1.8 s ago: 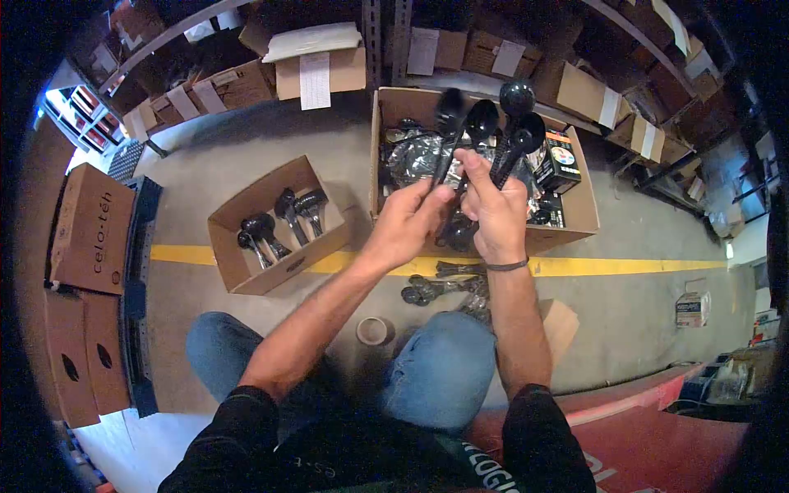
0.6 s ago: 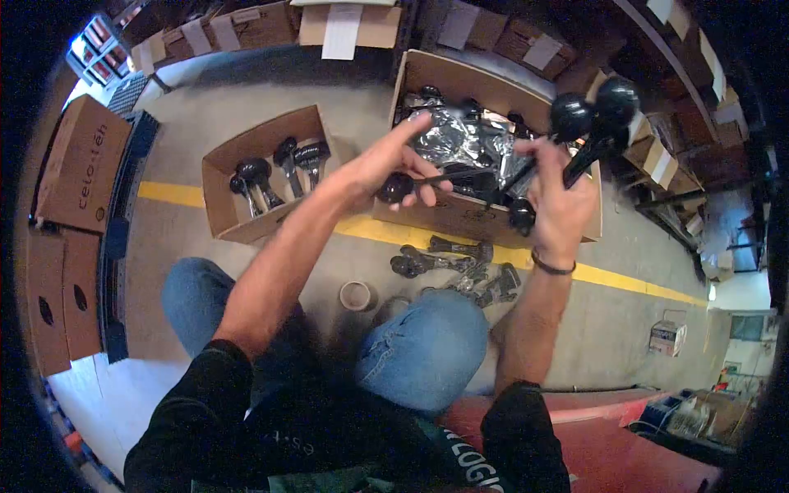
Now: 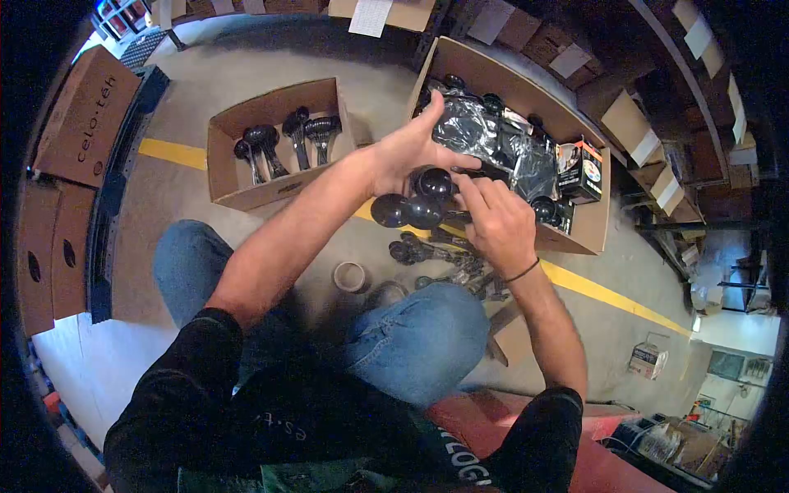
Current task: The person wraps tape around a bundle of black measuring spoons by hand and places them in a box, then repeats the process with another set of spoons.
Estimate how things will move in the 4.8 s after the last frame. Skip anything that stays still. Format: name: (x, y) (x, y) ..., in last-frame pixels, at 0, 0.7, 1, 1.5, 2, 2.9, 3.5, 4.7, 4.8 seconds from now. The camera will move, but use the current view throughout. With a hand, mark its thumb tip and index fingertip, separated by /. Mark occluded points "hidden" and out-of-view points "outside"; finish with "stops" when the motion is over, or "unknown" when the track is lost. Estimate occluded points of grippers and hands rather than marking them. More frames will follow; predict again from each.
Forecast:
bundle of black measuring spoons: (444, 210) (496, 149) (507, 160) (491, 165) (491, 161) (472, 141) (470, 151) (503, 173) (506, 170)
left hand: (436, 95)/(477, 174) (489, 144)/(496, 167) (501, 172)/(501, 180) (486, 187)/(472, 189) (486, 187)/(464, 179) (486, 152)/(493, 152) (478, 155)/(483, 166) (512, 191)/(506, 201) (509, 190)/(503, 200)
right hand: (468, 198)/(458, 178) (489, 154)/(479, 179) (500, 158)/(496, 174) (486, 176)/(488, 188) (494, 168)/(494, 177) (530, 175)/(527, 157) (484, 179)/(476, 176) (519, 173)/(521, 173) (524, 172)/(528, 170)

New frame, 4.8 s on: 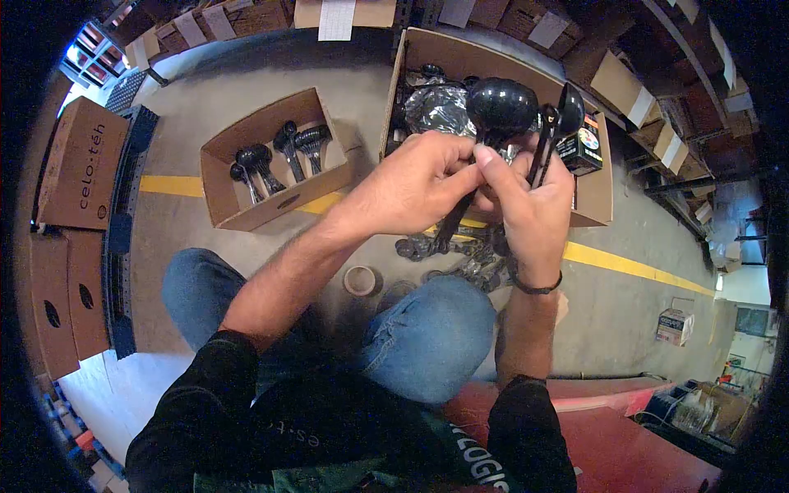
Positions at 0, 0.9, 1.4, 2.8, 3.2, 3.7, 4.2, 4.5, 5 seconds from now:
bundle of black measuring spoons: (481, 150) (478, 144) (471, 152) (467, 134) (420, 96) (418, 112) (432, 127) (433, 121) (413, 114)
left hand: (487, 171)/(485, 183) (487, 168)/(493, 181) (478, 168)/(469, 172) (477, 131)/(496, 136) (432, 98)/(442, 102) (431, 107)/(440, 115) (444, 117)/(456, 125) (447, 112)/(458, 119) (427, 106)/(430, 109)
right hand: (497, 149)/(504, 147) (529, 158)/(517, 166) (490, 150)/(503, 119) (530, 175)/(524, 156) (440, 176)/(450, 135) (474, 119)/(480, 113) (516, 176)/(518, 148) (513, 181)/(518, 152) (520, 140)/(511, 127)

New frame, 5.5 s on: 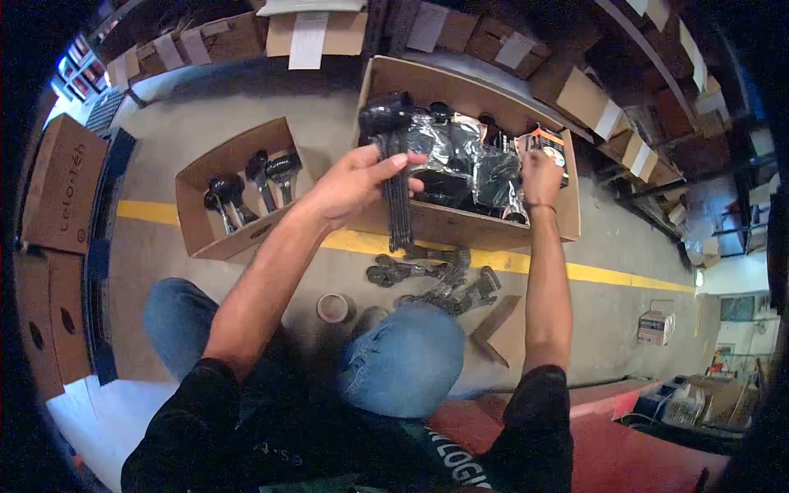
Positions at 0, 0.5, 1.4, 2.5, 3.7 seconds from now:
bundle of black measuring spoons: (393, 163) (397, 170) (377, 153) (339, 132) (365, 133)
black measuring spoon: hidden hidden hidden (405, 112) (403, 129)
left hand: (406, 155)/(417, 156) (406, 162)/(423, 164) (390, 144)/(398, 150) (359, 117)/(364, 129) (385, 127)/(407, 128)
right hand: (522, 156)/(528, 156) (413, 195)/(428, 167) (526, 194)/(524, 193) (428, 116)/(432, 120) (422, 176)/(405, 158)

